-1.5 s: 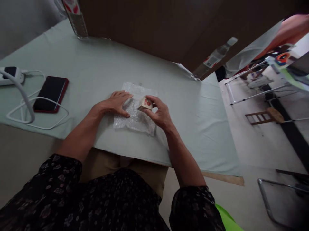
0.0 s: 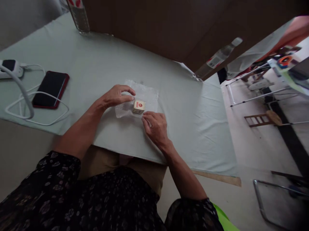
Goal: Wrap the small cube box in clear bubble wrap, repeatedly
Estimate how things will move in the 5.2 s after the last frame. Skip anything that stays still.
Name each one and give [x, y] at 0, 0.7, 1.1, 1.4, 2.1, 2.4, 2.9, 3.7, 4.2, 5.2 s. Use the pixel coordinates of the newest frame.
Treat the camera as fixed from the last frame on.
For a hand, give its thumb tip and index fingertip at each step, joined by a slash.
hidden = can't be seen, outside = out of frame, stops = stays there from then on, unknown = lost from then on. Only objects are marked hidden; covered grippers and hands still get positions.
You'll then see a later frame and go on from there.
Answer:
clear bubble wrap sheet: [138, 103] [140, 99] [141, 101] [141, 101] [138, 100] [137, 99] [137, 99] [147, 100] [147, 103] [145, 101]
left hand: [133, 98]/[136, 96] [139, 105]/[135, 106] [139, 107]/[135, 107] [139, 107]/[135, 107] [129, 103]/[130, 101] [126, 99]/[121, 97] [126, 104]/[119, 104] [137, 107]/[138, 107] [141, 110]/[139, 108] [141, 110]/[140, 104]
right hand: [143, 118]/[140, 118] [141, 104]/[142, 106] [142, 106]/[143, 108] [147, 103]/[147, 106] [134, 113]/[134, 107] [132, 111]/[133, 108] [131, 111]/[133, 108] [139, 110]/[139, 110] [151, 109]/[159, 103] [145, 109]/[151, 96]

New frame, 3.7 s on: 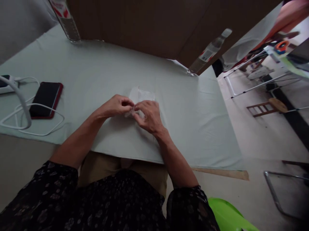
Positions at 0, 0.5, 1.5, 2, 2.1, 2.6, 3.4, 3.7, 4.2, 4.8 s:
clear bubble wrap sheet: [141, 101] [143, 104] [139, 102] [137, 101] [136, 101] [137, 103] [138, 101] [140, 99] [139, 100] [137, 112]
left hand: [131, 109]/[133, 109] [137, 112]/[134, 109] [137, 111]/[135, 105] [137, 109]/[135, 107] [138, 108]/[135, 105] [136, 113]/[138, 101] [137, 113]/[139, 109] [137, 111]/[139, 106] [136, 110]/[136, 107] [132, 112]/[133, 106]
right hand: [134, 112]/[134, 111] [146, 110]/[155, 103] [140, 109]/[145, 96] [140, 111]/[139, 100] [137, 115]/[138, 101] [147, 105]/[150, 100] [136, 97]/[138, 98] [136, 95]/[137, 96] [135, 95]/[136, 95] [135, 116]/[134, 110]

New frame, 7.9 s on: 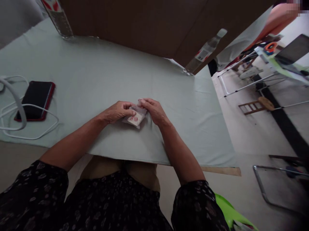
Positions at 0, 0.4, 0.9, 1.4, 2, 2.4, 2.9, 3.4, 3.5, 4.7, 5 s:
small cream cube box with red logo: [136, 119] [132, 112] [128, 110] [130, 109] [131, 107] [131, 107] [128, 106] [129, 106] [127, 106] [129, 112] [127, 113]
clear bubble wrap sheet: [136, 116] [131, 111] [129, 110] [131, 110] [130, 109] [130, 109] [128, 106] [129, 107] [128, 107] [133, 102] [130, 105]
left hand: [137, 114]/[139, 111] [131, 106]/[131, 108] [129, 103]/[130, 106] [126, 115]/[131, 97] [120, 106]/[126, 90] [124, 109]/[127, 92] [128, 111]/[131, 94] [128, 111]/[131, 94] [128, 111]/[131, 94] [130, 99]/[129, 97] [129, 99]/[131, 96]
right hand: [141, 101]/[140, 103] [133, 98]/[134, 101] [130, 113]/[129, 112] [128, 119]/[134, 94] [145, 104]/[146, 94] [144, 104]/[141, 101] [132, 103]/[130, 106] [134, 104]/[132, 104] [133, 105]/[131, 106] [142, 68]/[142, 73] [131, 98]/[139, 103]

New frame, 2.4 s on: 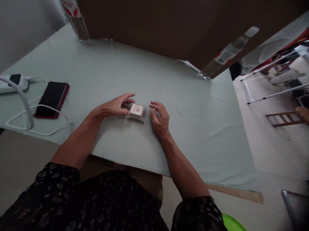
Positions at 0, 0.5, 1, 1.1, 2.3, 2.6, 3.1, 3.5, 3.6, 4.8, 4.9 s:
small cream cube box with red logo: [137, 112] [135, 110] [135, 111] [133, 111] [134, 118] [132, 118] [138, 113] [138, 113] [138, 113] [141, 112] [156, 108]
clear bubble wrap sheet: [137, 113] [135, 110] [135, 111] [134, 111] [140, 106] [137, 110] [143, 106] [142, 101] [140, 101] [135, 112] [135, 112]
left hand: [130, 113]/[134, 95] [134, 115]/[139, 98] [134, 115]/[139, 98] [134, 116]/[139, 97] [137, 103]/[136, 101] [136, 104]/[138, 100] [136, 105]/[130, 102] [118, 99]/[117, 102] [118, 100]/[117, 102] [132, 125]/[138, 103] [133, 126]/[139, 102]
right hand: [151, 109]/[148, 106] [138, 107]/[136, 110] [141, 109]/[139, 109] [139, 110]/[138, 111] [152, 71]/[152, 76] [138, 102]/[146, 107] [154, 102]/[153, 108] [160, 101]/[161, 104] [164, 99]/[165, 100] [140, 116]/[140, 104] [152, 113]/[156, 102]

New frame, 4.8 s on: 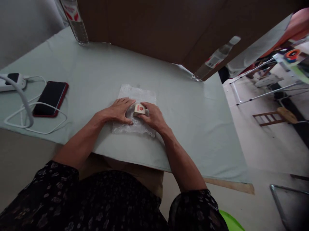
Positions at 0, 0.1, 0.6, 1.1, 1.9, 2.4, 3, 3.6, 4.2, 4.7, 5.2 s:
small cream cube box with red logo: [140, 110] [154, 106] [174, 112] [174, 112] [173, 111] [137, 110] [137, 111] [136, 112] [137, 112] [135, 113] [135, 116]
clear bubble wrap sheet: [135, 111] [135, 111] [135, 111] [135, 111] [135, 111] [135, 111] [135, 111] [135, 107] [137, 105] stops
left hand: [132, 123]/[137, 101] [132, 124]/[137, 101] [132, 123]/[135, 100] [132, 120]/[135, 101] [130, 128]/[134, 118] [131, 131]/[134, 126] [124, 134]/[130, 127] [124, 123]/[126, 124] [133, 110]/[129, 107] [131, 109]/[127, 111] [133, 111]/[131, 112]
right hand: [139, 114]/[139, 103] [151, 111]/[153, 101] [141, 117]/[145, 105] [140, 128]/[143, 109] [170, 115]/[177, 106] [136, 114]/[135, 103] [136, 117]/[135, 105] [141, 117]/[141, 110] [142, 110]/[144, 113] [139, 109]/[140, 111] [138, 112]/[139, 114]

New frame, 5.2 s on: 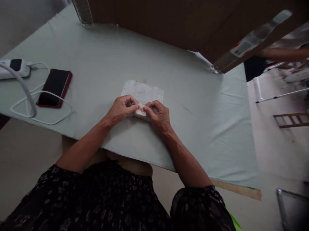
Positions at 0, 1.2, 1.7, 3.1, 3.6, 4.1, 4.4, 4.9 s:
small cream cube box with red logo: [141, 112] hidden hidden hidden [147, 114] [148, 116] hidden hidden
clear bubble wrap sheet: [142, 99] [142, 101] [141, 100] [149, 100] [151, 105] [150, 102] [148, 99] [146, 99]
left hand: [139, 107]/[137, 108] [129, 107]/[130, 101] [125, 107]/[117, 102] [136, 110]/[142, 114] [142, 115]/[144, 110] [143, 115]/[145, 111] [143, 115]/[146, 103] [144, 113]/[146, 102]
right hand: [145, 107]/[146, 109] [137, 117]/[135, 112] [137, 116]/[134, 111] [145, 116]/[144, 115] [159, 117]/[167, 107] [150, 109]/[159, 95] [146, 111]/[149, 95] [150, 112]/[143, 96]

